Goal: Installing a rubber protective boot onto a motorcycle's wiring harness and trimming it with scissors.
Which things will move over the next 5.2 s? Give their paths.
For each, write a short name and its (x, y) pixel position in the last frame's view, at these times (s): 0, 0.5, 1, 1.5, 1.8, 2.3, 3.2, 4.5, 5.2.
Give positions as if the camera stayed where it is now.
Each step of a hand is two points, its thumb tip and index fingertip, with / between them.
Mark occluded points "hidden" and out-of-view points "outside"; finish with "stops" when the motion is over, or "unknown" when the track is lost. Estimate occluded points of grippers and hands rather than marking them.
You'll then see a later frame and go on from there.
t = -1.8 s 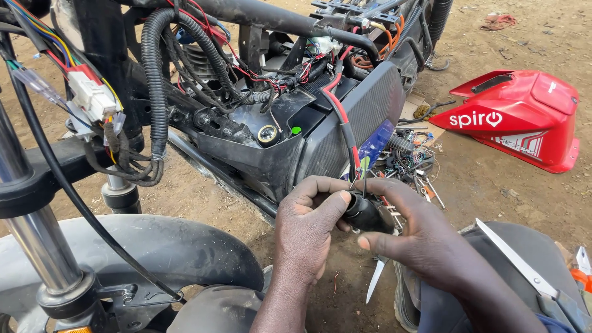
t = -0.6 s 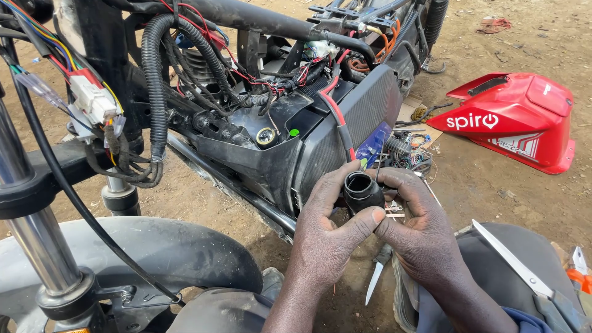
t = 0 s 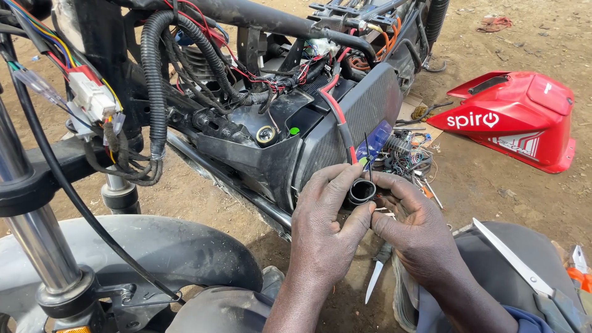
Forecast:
black rubber boot: (361, 193) (356, 178) (412, 180) (390, 224) (373, 223) (370, 220) (373, 218) (374, 223) (373, 242)
left hand: (367, 206)/(361, 165) (303, 189)/(301, 168) (377, 231)/(372, 214) (395, 234)/(381, 169) (393, 240)/(384, 173) (381, 246)/(383, 179) (386, 240)/(382, 213) (381, 244)/(389, 210) (389, 234)/(387, 200)
right hand: (369, 214)/(366, 177) (416, 195)/(384, 157) (429, 175)/(421, 153) (393, 225)/(370, 168) (395, 217)/(388, 164) (393, 213)/(371, 200) (400, 212)/(379, 213) (386, 237)/(383, 235) (396, 224)/(385, 219)

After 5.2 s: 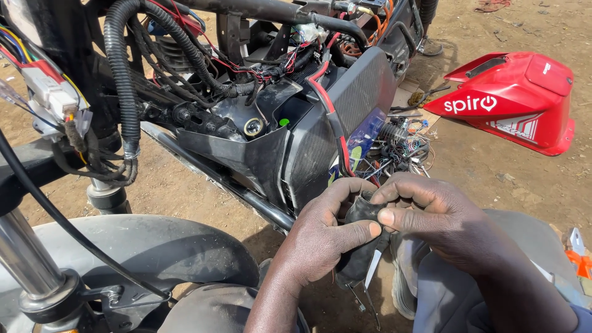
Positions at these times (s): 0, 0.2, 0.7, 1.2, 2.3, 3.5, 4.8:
black rubber boot: (363, 236) (364, 231) (372, 238) (372, 248) (363, 218) (377, 226) (319, 211)
left hand: (377, 228)/(376, 192) (376, 228)/(374, 187) (365, 224)/(352, 220) (361, 225)/(353, 218) (358, 208)/(355, 210) (352, 211)/(356, 210) (313, 199)/(307, 199)
right hand: (385, 216)/(375, 211) (386, 210)/(381, 213) (377, 218)/(369, 217) (382, 218)/(379, 211) (373, 207)/(359, 198) (367, 233)/(354, 202) (543, 327)/outside

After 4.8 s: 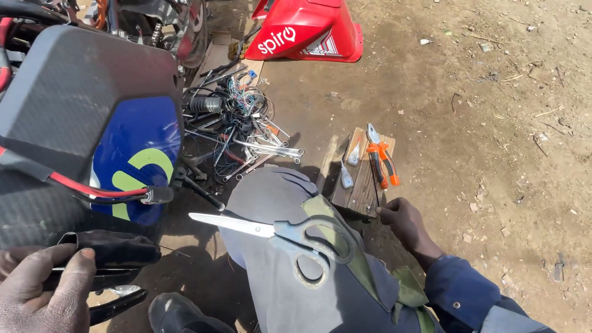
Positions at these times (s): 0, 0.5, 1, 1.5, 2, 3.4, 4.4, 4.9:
black rubber boot: (109, 256) (115, 250) (119, 248) (70, 232) (53, 225) (70, 217) (47, 222) (43, 220)
black cable tie: hidden (373, 196) (333, 217) (265, 251) (133, 318) (146, 296) (130, 290) (124, 314)
left hand: (88, 251)/(84, 252) (88, 251)/(85, 249) (75, 250)/(85, 246) (25, 262)/(40, 250) (30, 262)/(42, 246) (52, 254)/(64, 246) (24, 261)/(39, 256) (23, 267)/(35, 254)
right hand: (378, 209)/(386, 216) (372, 213)/(383, 217) (388, 163)/(379, 152) unknown

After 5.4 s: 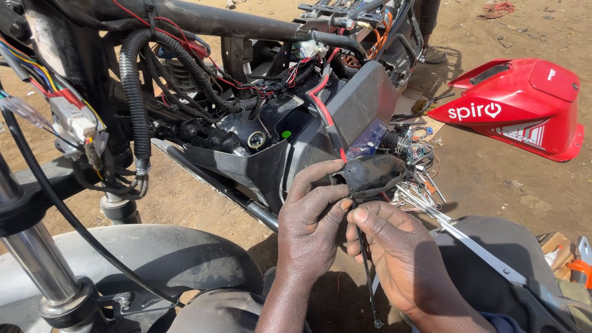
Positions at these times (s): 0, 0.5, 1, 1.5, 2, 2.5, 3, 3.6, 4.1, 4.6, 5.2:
black rubber boot: (370, 176) (371, 180) (374, 186) (351, 194) (343, 192) (347, 195) (349, 192) (381, 225) (380, 247) (374, 205) (372, 198)
black cable tie: (364, 259) (366, 262) (365, 266) (383, 274) (406, 268) (405, 267) (343, 258) (334, 254) (385, 210) (419, 191) (397, 208)
left hand: (347, 198)/(353, 194) (341, 194)/(347, 186) (347, 197)/(355, 191) (344, 199)/(352, 190) (342, 203)/(347, 188) (349, 206)/(346, 194) (336, 192)/(341, 184) (357, 213)/(365, 208) (357, 231)/(360, 231) (340, 207)/(366, 212) (366, 212)/(371, 214)
right hand: (361, 211)/(357, 226) (357, 218)/(348, 221) (356, 215)/(350, 219) (360, 214)/(356, 228) (363, 210)/(372, 219) (366, 206)/(367, 214) (349, 227)/(351, 238) (388, 198)/(377, 186) (430, 181)/(428, 178) (425, 180)/(412, 171) (425, 193)/(398, 174)

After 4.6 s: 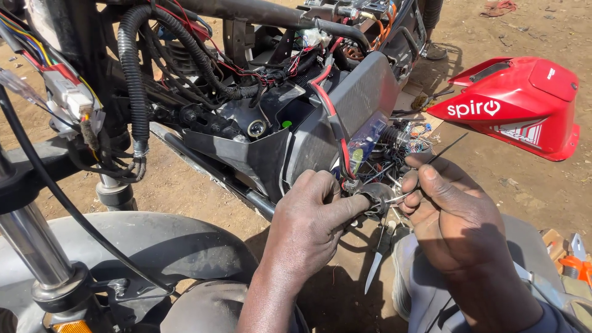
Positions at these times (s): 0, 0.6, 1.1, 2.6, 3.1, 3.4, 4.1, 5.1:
black rubber boot: (374, 197) (372, 190) (371, 195) (368, 221) (373, 219) (370, 228) (377, 228) (379, 225)
black cable tie: (418, 185) (396, 201) (388, 190) (350, 205) (353, 208) (348, 226) (362, 211) (351, 212)
left hand: (339, 199)/(366, 204) (366, 204)/(371, 206) (374, 213)/(378, 209) (346, 210)/(345, 221) (351, 209)/(348, 217) (350, 209)/(337, 223) (347, 221)/(365, 206) (372, 233)/(360, 194)
right hand: (425, 174)/(412, 165) (425, 187)/(398, 167) (410, 199)/(384, 182) (358, 239)/(350, 193) (364, 235)/(359, 195) (363, 232)/(352, 217) (366, 218)/(348, 198) (380, 210)/(362, 193)

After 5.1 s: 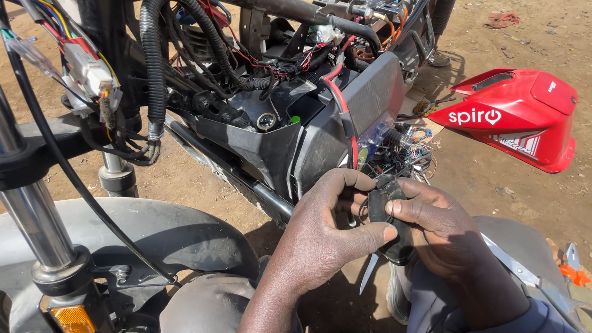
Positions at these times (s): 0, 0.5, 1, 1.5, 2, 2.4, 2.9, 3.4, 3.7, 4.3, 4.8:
black rubber boot: (390, 222) (390, 204) (404, 203) (386, 211) (387, 206) (386, 208) (384, 219) (392, 222) (394, 219) (382, 205) (389, 212)
black cable tie: (363, 208) (397, 184) (423, 187) (403, 187) (383, 198) (376, 203) (367, 204) (367, 197) (364, 201) (361, 198) (369, 199)
left hand: (387, 229)/(374, 190) (379, 226)/(375, 176) (398, 252)/(387, 193) (376, 225)/(366, 201) (366, 210)/(372, 208) (365, 211)/(367, 200) (360, 214)/(365, 191) (357, 212)/(348, 224) (350, 214)/(342, 225) (361, 213)/(370, 185) (366, 202)/(368, 201)
right hand: (390, 208)/(371, 190) (390, 210)/(381, 177) (411, 218)/(397, 179) (388, 217)/(374, 184) (379, 211)/(371, 182) (377, 214)/(369, 188) (377, 216)/(380, 156) (387, 208)/(388, 152) (391, 204)/(385, 154) (378, 213)/(383, 159) (378, 213)/(377, 194)

